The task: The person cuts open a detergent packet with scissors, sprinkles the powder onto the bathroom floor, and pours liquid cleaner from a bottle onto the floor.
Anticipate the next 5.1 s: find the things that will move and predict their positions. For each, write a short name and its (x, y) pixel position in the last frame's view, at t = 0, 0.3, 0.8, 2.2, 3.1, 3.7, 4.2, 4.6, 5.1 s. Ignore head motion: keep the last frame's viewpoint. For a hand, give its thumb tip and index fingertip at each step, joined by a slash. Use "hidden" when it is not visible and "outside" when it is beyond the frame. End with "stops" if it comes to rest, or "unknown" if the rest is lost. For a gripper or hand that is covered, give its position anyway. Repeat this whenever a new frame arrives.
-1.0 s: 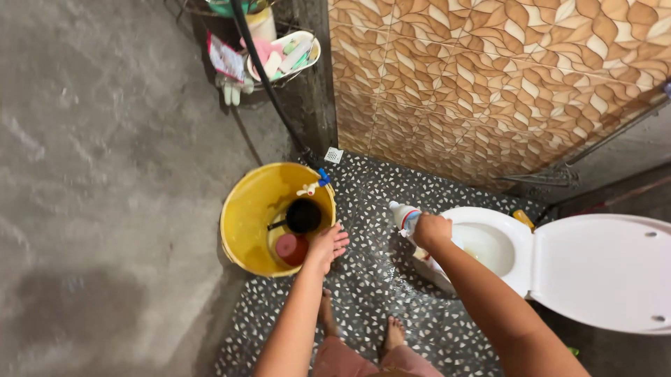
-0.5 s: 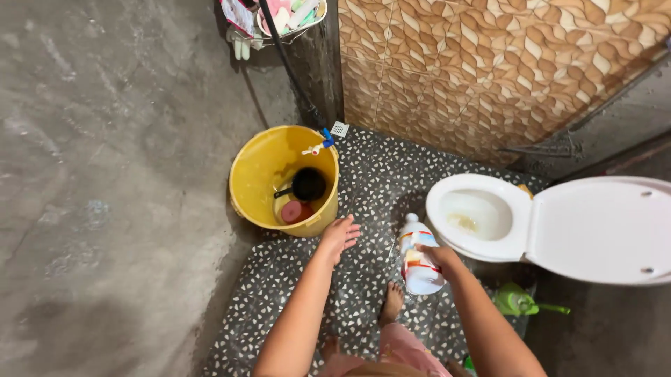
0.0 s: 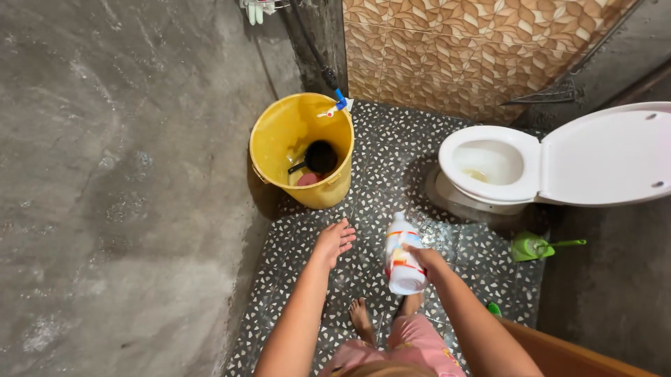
white plastic cleaner bottle: (404, 257) (413, 274) (412, 273) (368, 115) outside outside outside outside hidden
left hand: (344, 221)/(348, 224) (344, 239)/(348, 240) (350, 247)/(352, 249) (392, 136)/(361, 133) outside outside outside outside outside
right hand: (404, 247)/(405, 254) (419, 261)/(411, 265) (416, 263)/(413, 267) (381, 135)/(385, 120) (297, 20)/outside outside outside outside (577, 30)/(557, 38)

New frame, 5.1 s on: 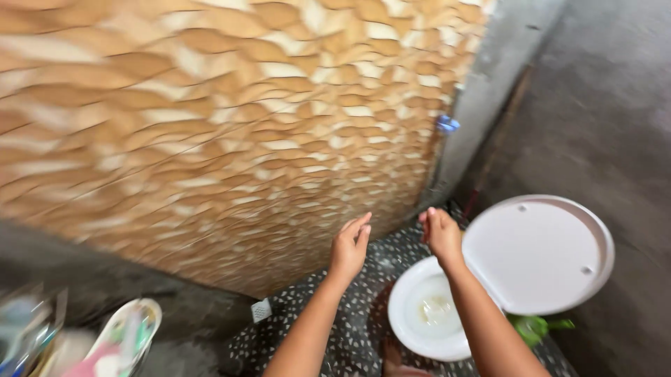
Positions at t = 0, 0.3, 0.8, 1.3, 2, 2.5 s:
long-handled yellow floor brush: (496, 147) (496, 147) (496, 147) (478, 132) (465, 165) (423, 206)
left hand: (368, 228)/(369, 213) (435, 178)/(447, 160) (486, 139)/(492, 126) (509, 95)/(498, 87) (481, 141)/(476, 138) (428, 211)/(426, 207)
right hand: (432, 209)/(421, 220) (507, 181)/(502, 162) (551, 142)/(539, 156) (523, 150)/(523, 144) (496, 128)/(510, 117) (437, 209)/(431, 201)

